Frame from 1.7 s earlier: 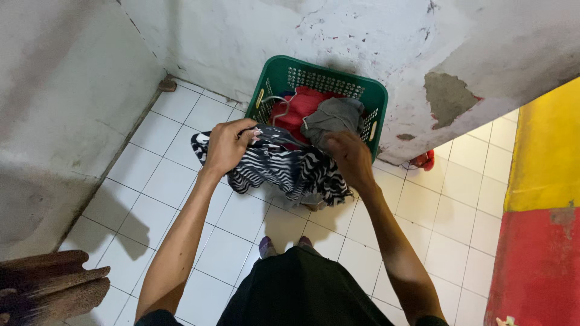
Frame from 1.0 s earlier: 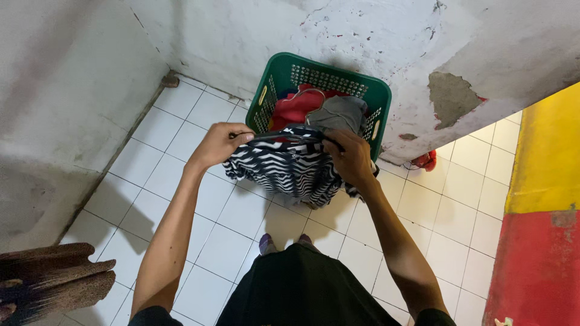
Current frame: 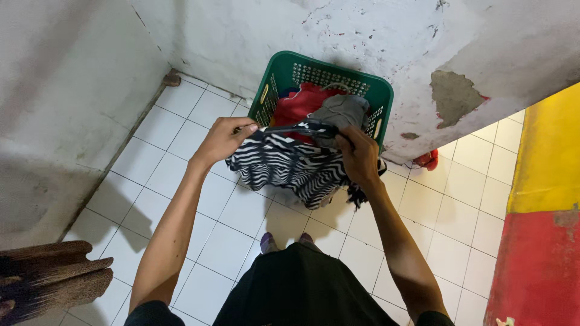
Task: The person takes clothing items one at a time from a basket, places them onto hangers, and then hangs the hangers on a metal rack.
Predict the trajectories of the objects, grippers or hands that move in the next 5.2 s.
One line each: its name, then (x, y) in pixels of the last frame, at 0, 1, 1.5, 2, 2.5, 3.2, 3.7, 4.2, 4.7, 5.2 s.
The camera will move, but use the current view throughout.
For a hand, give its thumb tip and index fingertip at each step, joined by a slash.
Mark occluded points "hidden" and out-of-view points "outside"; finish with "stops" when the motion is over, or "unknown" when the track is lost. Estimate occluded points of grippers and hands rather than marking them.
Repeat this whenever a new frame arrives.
black and white zigzag blouse: (292, 168) (281, 166) (285, 168) (293, 170) (289, 171) (304, 153) (274, 197) (302, 196) (295, 191) (290, 191)
black hanger with metal hook: (299, 129) (294, 134) (292, 138) (294, 140) (295, 136) (299, 121) (294, 147) (291, 129) (315, 129) (291, 133)
left hand: (256, 128)/(258, 128) (262, 133)/(267, 132) (273, 142)/(275, 136) (260, 142)/(265, 138) (269, 140)/(269, 133) (286, 139)/(288, 119) (279, 161)/(291, 143) (263, 153)/(258, 132) (230, 175)/(225, 163) (288, 171)/(283, 146)
right hand: (340, 136)/(341, 132) (339, 153)/(337, 143) (318, 139)/(316, 134) (327, 139)/(326, 134) (324, 141)/(326, 142) (317, 123)/(323, 116) (305, 147)/(310, 131) (308, 136)/(318, 146) (334, 137)/(344, 145) (313, 140)/(297, 130)

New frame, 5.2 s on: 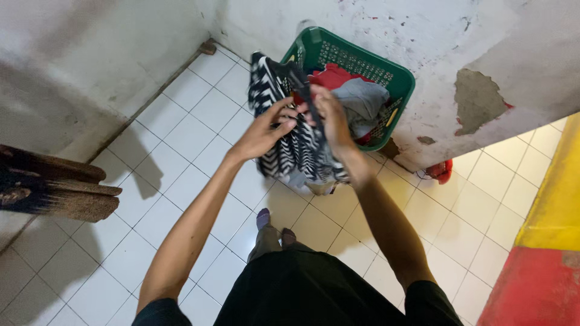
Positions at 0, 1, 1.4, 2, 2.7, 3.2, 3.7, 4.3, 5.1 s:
black and white zigzag blouse: (292, 145) (267, 159) (239, 181) (110, 204) outside outside outside outside hidden
black hanger with metal hook: (301, 86) (271, 119) (215, 140) (61, 146) outside outside outside outside hidden
black and gold dress on blue hanger: (41, 183) (41, 183) (41, 183) (41, 183) (41, 183) (41, 183) (41, 183) outside outside
left hand: (293, 124)/(292, 100) (239, 119)/(249, 115) (201, 132)/(204, 126) (90, 158)/(86, 146) outside outside outside outside unknown
right hand: (321, 94)/(307, 86) (303, 119)/(299, 110) (252, 151)/(253, 145) (128, 154)/(132, 154) (17, 161)/(2, 119) outside outside outside outside

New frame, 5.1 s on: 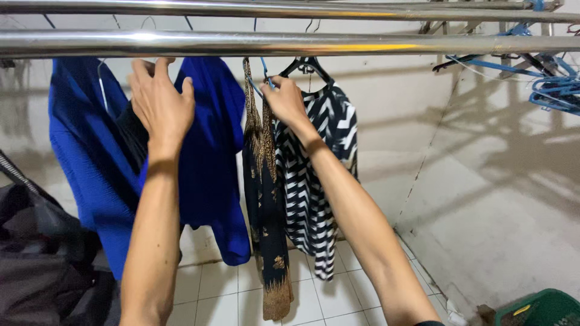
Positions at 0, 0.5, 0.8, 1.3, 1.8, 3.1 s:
black and white zigzag blouse: (319, 177) (319, 177) (319, 177) (319, 177) (310, 166) (293, 188)
black hanger with metal hook: (306, 65) (306, 65) (306, 65) (306, 65) (307, 62) (283, 74)
black and gold dress on blue hanger: (267, 195) (266, 196) (263, 198) (245, 194) (245, 194) (254, 220)
bright royal blue top on hanger: (210, 154) (229, 164) (224, 166) (206, 174) (215, 186) (215, 186)
left hand: (191, 79)/(170, 61) (207, 84)/(203, 75) (186, 69)/(182, 60) (199, 78)/(189, 72) (212, 104)/(208, 91) (261, 130)/(260, 113)
right hand: (261, 81)/(270, 74) (254, 86)/(255, 80) (251, 89)/(252, 75) (267, 66)/(269, 68) (329, 103)/(331, 97) (287, 117)/(291, 93)

